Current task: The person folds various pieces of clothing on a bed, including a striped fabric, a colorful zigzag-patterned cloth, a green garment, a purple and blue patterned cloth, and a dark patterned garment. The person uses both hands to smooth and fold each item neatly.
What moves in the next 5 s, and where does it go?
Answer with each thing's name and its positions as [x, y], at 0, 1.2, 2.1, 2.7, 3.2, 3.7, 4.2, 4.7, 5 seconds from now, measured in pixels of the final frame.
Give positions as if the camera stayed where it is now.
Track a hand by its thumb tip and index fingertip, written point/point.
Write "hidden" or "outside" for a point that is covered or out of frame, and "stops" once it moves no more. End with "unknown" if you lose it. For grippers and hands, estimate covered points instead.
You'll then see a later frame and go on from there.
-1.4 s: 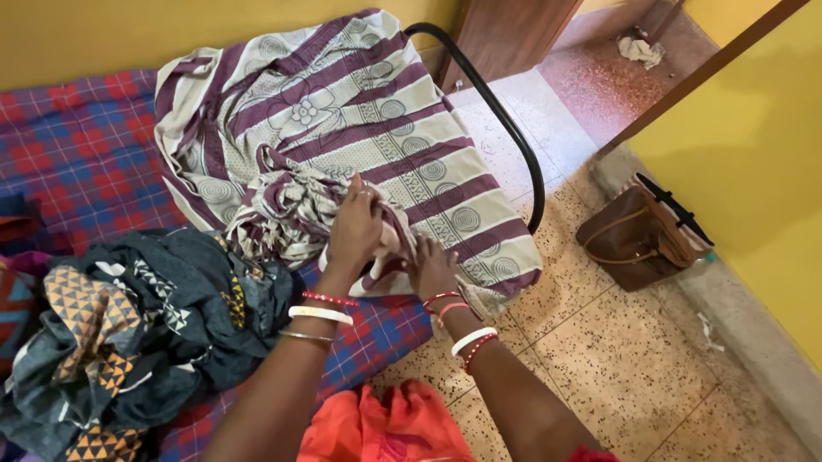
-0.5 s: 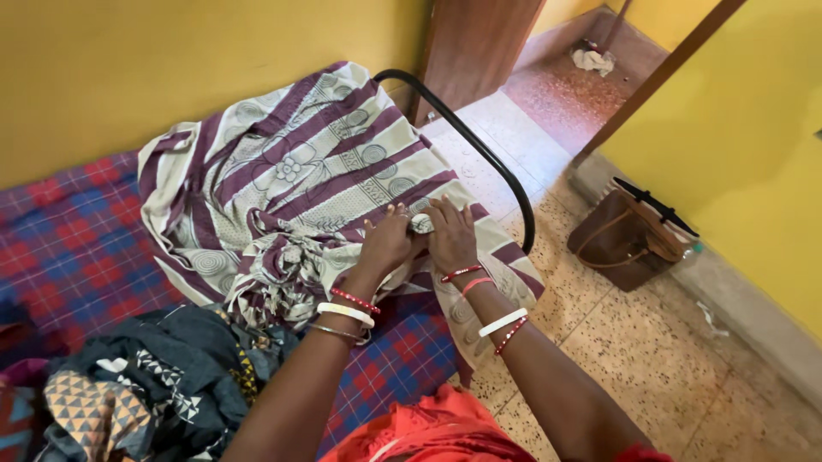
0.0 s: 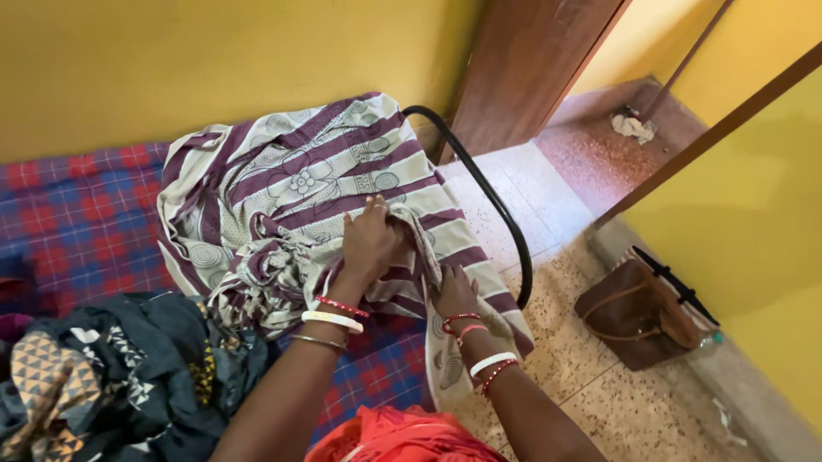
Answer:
purple and white striped cloth: [334, 218] [340, 225] [315, 210] [303, 215] [308, 201] [316, 199] [313, 204] stops
left hand: [390, 224]/[379, 198] [390, 250]/[383, 223] [360, 231]/[349, 220] [373, 279]/[359, 276] [319, 213]/[315, 201] [341, 240]/[330, 224] [334, 263]/[280, 241] [289, 269]/[265, 244] [282, 249]/[267, 231]
right hand: [432, 285]/[445, 265] [427, 271]/[428, 247] [420, 225]/[406, 208] [404, 223]/[389, 202] [362, 231]/[358, 198] [363, 243]/[360, 225] [356, 230]/[347, 212] [338, 231]/[324, 222] [334, 222]/[322, 216]

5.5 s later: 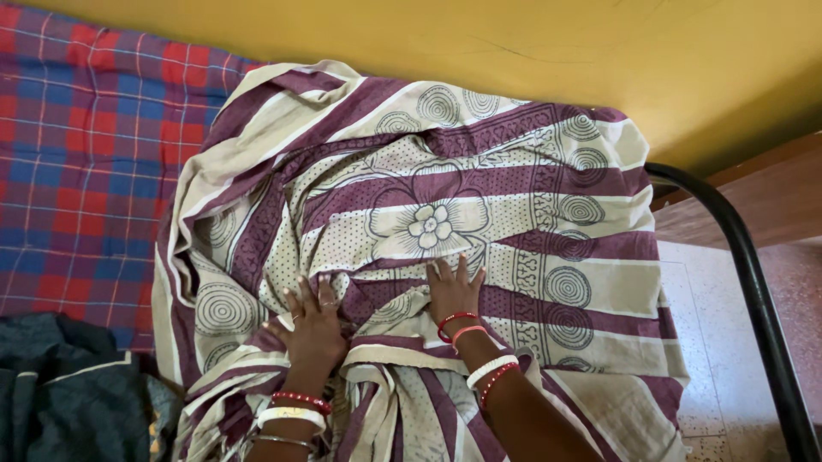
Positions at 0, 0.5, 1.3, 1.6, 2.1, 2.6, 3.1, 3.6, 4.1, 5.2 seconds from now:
purple and white striped cloth: [417, 269] [419, 266] [442, 298] [453, 290] [557, 258] [574, 189] [543, 226] [505, 229] [519, 231] [516, 231]
left hand: [335, 328]/[321, 277] [326, 336]/[331, 313] [394, 392]/[396, 362] [448, 373]/[455, 341] [632, 311]/[648, 254] [694, 201]/[717, 118] [616, 203]/[632, 148] [532, 290]/[521, 242] [503, 406]/[487, 344] outside
right hand: [440, 289]/[433, 266] [435, 324]/[433, 319] [508, 406]/[510, 369] [549, 370]/[572, 341] [773, 310]/outside outside [729, 209]/[768, 158] [584, 265]/[593, 239] [540, 363]/[548, 332] outside

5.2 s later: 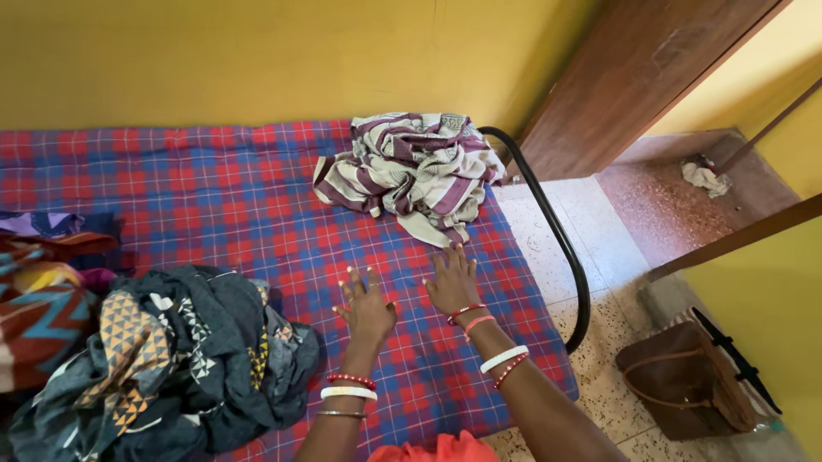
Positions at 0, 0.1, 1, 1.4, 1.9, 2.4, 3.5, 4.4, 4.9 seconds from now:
colorful zigzag-patterned cloth: [41, 308] [41, 308] [41, 308] [41, 308] [41, 308] [41, 308] [41, 308] outside outside
left hand: [392, 306]/[368, 269] [390, 310]/[364, 272] [270, 369]/[227, 337] [173, 373]/[130, 338] [133, 375]/[90, 337] [88, 374]/[32, 341] [16, 332]/outside outside outside
right hand: [425, 282]/[433, 254] [421, 289]/[430, 260] [312, 333]/[314, 300] [224, 335]/[226, 300] [193, 341]/[197, 305] [149, 313]/[139, 275] [83, 311]/[84, 274] outside outside/[5, 268]

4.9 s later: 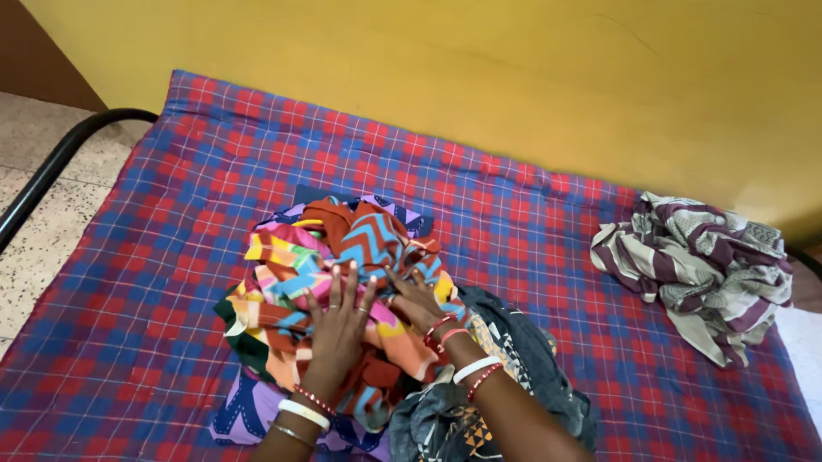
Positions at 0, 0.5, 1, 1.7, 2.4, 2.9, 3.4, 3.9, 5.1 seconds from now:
colorful zigzag-patterned cloth: [344, 298] [354, 295] [353, 298] [400, 295] [575, 356] [632, 399] [685, 433] outside [815, 443]
left hand: [360, 322]/[372, 277] [362, 349]/[369, 283] [364, 330]/[374, 287] [385, 328]/[404, 274] [571, 400]/[620, 355] [647, 450]/[712, 413] outside/[785, 448] outside outside
right hand: [383, 305]/[386, 265] [370, 355]/[385, 288] [395, 337]/[400, 305] [442, 315]/[441, 290] [624, 389]/[635, 368] [692, 446]/[715, 434] outside outside outside

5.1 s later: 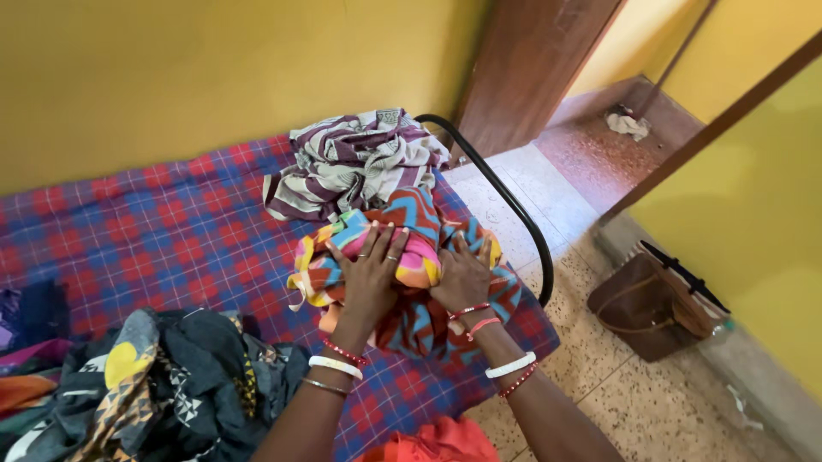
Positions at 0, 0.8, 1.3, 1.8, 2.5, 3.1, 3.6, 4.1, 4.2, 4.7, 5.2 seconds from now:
colorful zigzag-patterned cloth: [405, 269] [410, 252] [415, 240] [419, 232] [418, 253] stops
left hand: [400, 274]/[405, 228] [409, 260]/[405, 228] [411, 272]/[404, 242] [398, 291]/[368, 255] [289, 347]/[258, 308] [222, 385]/[176, 362] [147, 427]/[93, 396] outside/[63, 439] outside/[57, 442] outside/[24, 458] outside
right hand: [434, 272]/[439, 255] [431, 267]/[444, 243] [430, 259]/[439, 236] [404, 266]/[417, 241] [310, 309]/[322, 275] [238, 338]/[243, 299] [168, 380]/[177, 338] [139, 415]/[147, 369] [137, 416]/[146, 370] [103, 407]/[107, 361] [30, 415]/[31, 368]

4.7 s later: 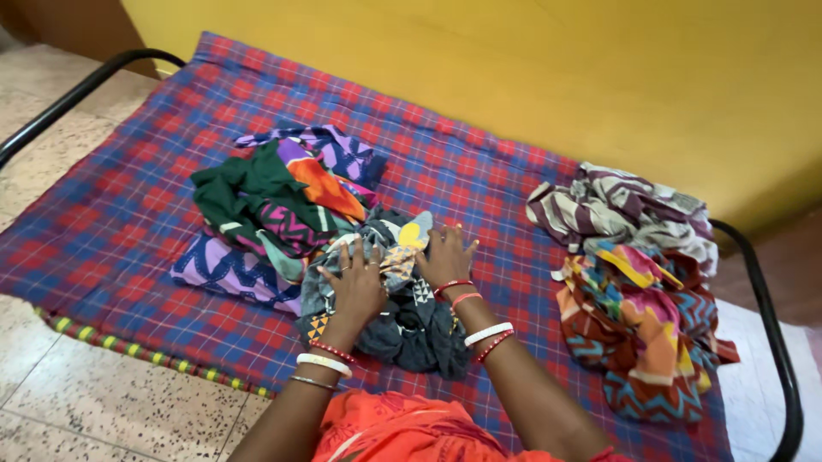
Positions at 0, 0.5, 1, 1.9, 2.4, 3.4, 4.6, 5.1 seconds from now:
green garment with colorful print: [276, 205] [276, 205] [276, 205] [276, 205] [277, 195] [272, 196] stops
left hand: [380, 287]/[373, 248] [352, 257]/[338, 216] [296, 234]/[292, 199] [250, 214]/[259, 181] [252, 226]/[274, 201] [265, 217]/[264, 218] [275, 216]/[295, 192] [268, 229]/[291, 198]
right hand: [414, 254]/[431, 230] [383, 228]/[398, 204] [342, 220]/[359, 199] [318, 220]/[335, 207] [312, 217]/[337, 182] [275, 263]/[310, 221] [273, 256]/[307, 209] [288, 246]/[318, 208]

